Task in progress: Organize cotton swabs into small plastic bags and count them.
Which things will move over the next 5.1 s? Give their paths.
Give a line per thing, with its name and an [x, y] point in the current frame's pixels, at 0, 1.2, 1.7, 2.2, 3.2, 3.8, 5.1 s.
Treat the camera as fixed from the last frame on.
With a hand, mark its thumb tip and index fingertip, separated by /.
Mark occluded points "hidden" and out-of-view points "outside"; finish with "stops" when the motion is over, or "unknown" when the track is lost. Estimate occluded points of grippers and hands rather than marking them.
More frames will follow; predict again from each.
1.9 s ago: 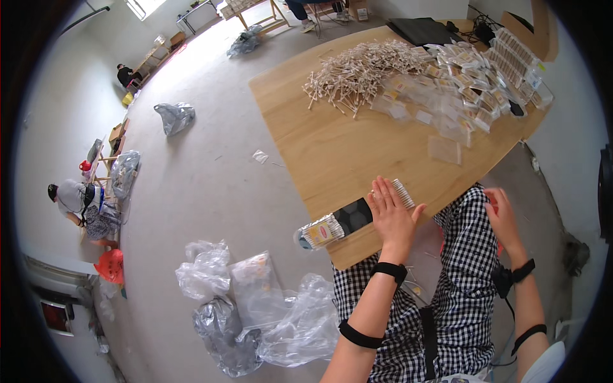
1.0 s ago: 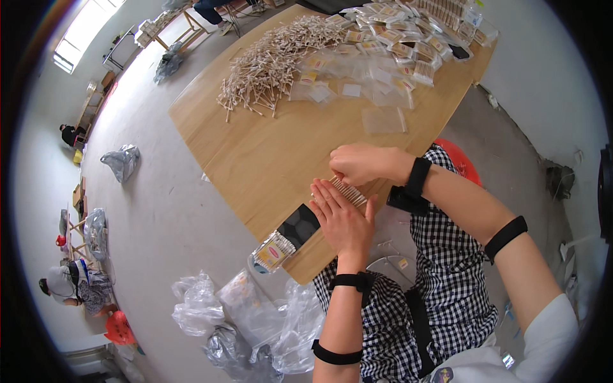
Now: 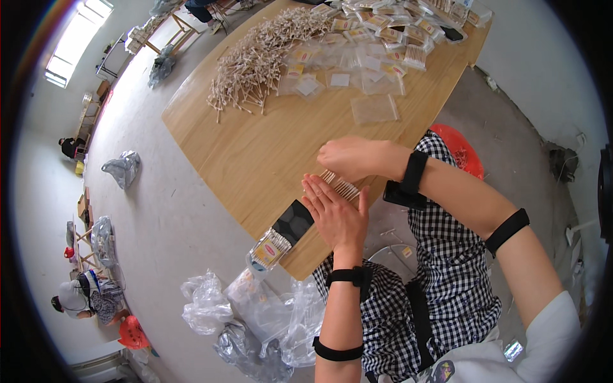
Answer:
left hand: [367, 188]/[314, 176] [289, 213]/[284, 191] [290, 217]/[287, 193] [289, 214]/[285, 190] [346, 307]/[329, 308] [323, 303]/[323, 307] [297, 272]/[267, 290]
right hand: [343, 177]/[338, 172] [356, 159]/[337, 156] [352, 160]/[328, 159] [343, 159]/[322, 157] [454, 179]/[457, 156] [475, 191]/[480, 195] [432, 208]/[436, 185]

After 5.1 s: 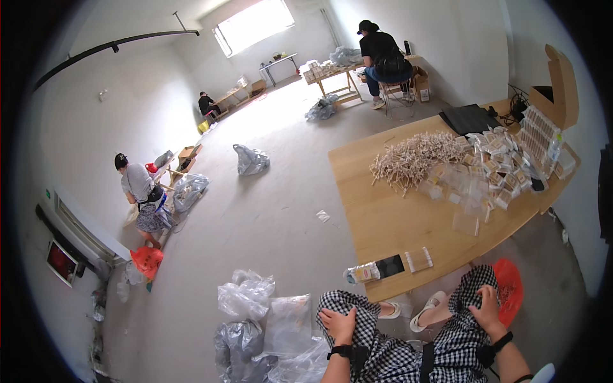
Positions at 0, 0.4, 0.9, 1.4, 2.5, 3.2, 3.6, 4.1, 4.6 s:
left hand: [355, 309]/[323, 309] [343, 314]/[311, 319] [338, 316]/[311, 321] [338, 315]/[310, 320] [341, 311]/[312, 309] [430, 287]/[409, 257] [438, 286]/[413, 257] stops
right hand: [472, 311]/[482, 294] [481, 294]/[501, 272] [490, 290]/[507, 273] [485, 290]/[504, 273] [499, 287]/[521, 263] [453, 247]/[460, 224] [435, 253]/[434, 246] [424, 256]/[425, 254] [464, 247]/[464, 244]

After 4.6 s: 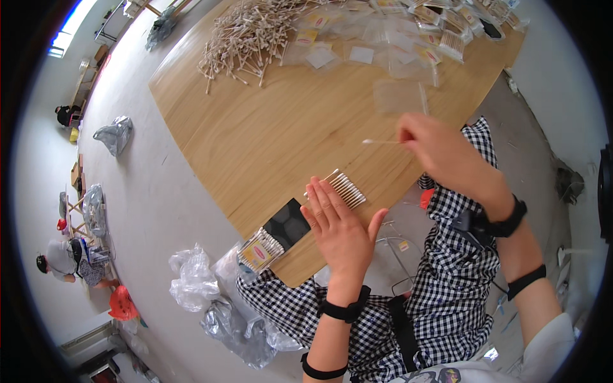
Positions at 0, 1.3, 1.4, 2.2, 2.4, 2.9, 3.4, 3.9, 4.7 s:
right hand: [414, 145]/[411, 138] [376, 149]/[351, 143] [370, 153]/[346, 146] [379, 172]/[371, 170] [379, 188]/[373, 189] unknown

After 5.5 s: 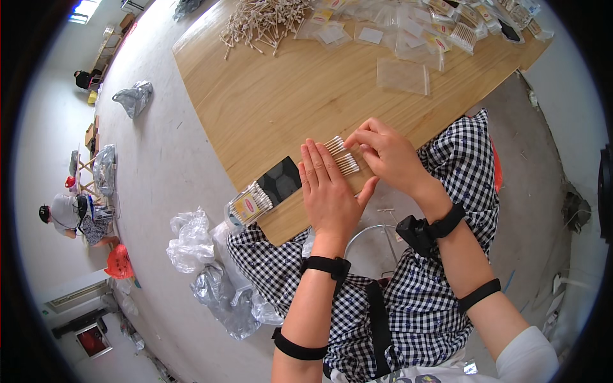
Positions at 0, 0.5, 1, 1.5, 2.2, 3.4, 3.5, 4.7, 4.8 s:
row of cotton swabs: hidden [338, 159] [341, 163] [344, 166] [335, 182] [313, 189] [316, 190] [282, 188] [278, 192]
small labeled plastic bag of swabs: [249, 205] [249, 205] [249, 205] [249, 205] [249, 205] [249, 205] [249, 205] [268, 202] [267, 203]
single cotton swab: hidden [333, 141] [332, 142] [324, 136] [315, 90] [302, 61] stops
right hand: [364, 149]/[354, 146] [361, 149]/[353, 143] [356, 147]/[351, 143] [336, 128]/[336, 125] [382, 135]/[380, 124] [316, 158]/[308, 130] [314, 162]/[303, 134] [276, 167]/[263, 144] [272, 170]/[260, 147]

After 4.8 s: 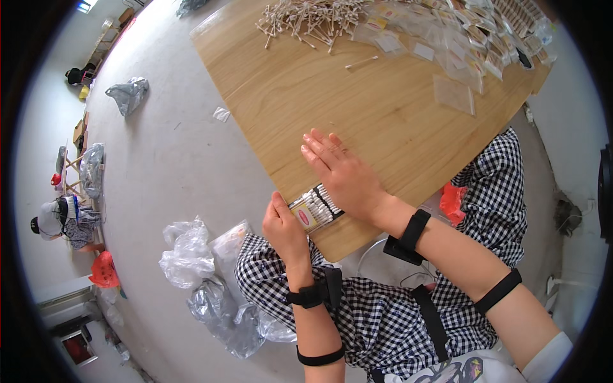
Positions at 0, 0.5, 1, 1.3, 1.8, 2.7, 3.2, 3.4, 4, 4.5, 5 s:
single cotton swab: [361, 62] [361, 62] [361, 62] [361, 62] [363, 65] [345, 104] [345, 104] [345, 104] [345, 104] hidden hidden
loose bunch of cotton swabs: hidden hidden hidden hidden hidden hidden [370, 52] [368, 70] [368, 98] [353, 117] [355, 126]
left hand: [275, 193]/[292, 204] [280, 193]/[294, 204] [257, 207]/[281, 227] [269, 201]/[289, 224] [292, 205]/[287, 197] [384, 194]/[380, 187] [386, 195]/[383, 191] [382, 193]/[380, 190] [343, 139]/[324, 132] [335, 100]/[315, 97] [331, 112]/[313, 110]
right hand: [323, 174]/[309, 147] [295, 193]/[280, 166] [339, 171]/[314, 155] [318, 187]/[304, 167] [383, 72]/[370, 61] [381, 45]/[393, 40] [371, 47]/[376, 40] [388, 88]/[395, 78] [372, 129]/[376, 90] [380, 129]/[372, 114] [387, 128]/[383, 118]

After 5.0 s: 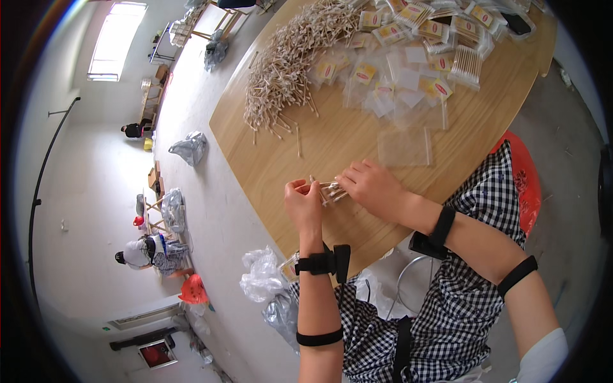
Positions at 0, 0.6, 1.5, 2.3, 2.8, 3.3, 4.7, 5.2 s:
loose bunch of cotton swabs: [332, 191] [336, 209] [354, 212] [352, 217] [358, 209] [361, 220] [354, 211] [362, 223]
left hand: [315, 181]/[304, 181] [312, 203]/[306, 196] [347, 224]/[345, 214] [359, 225]/[335, 206] [381, 221]/[337, 204] [395, 239]/[345, 217] [377, 229]/[332, 197] [399, 241]/[347, 213]
right hand: [355, 191]/[349, 184] [354, 200]/[347, 196] [394, 177]/[385, 173] [365, 215]/[357, 207] [367, 204]/[360, 193] [372, 196]/[366, 183] stops

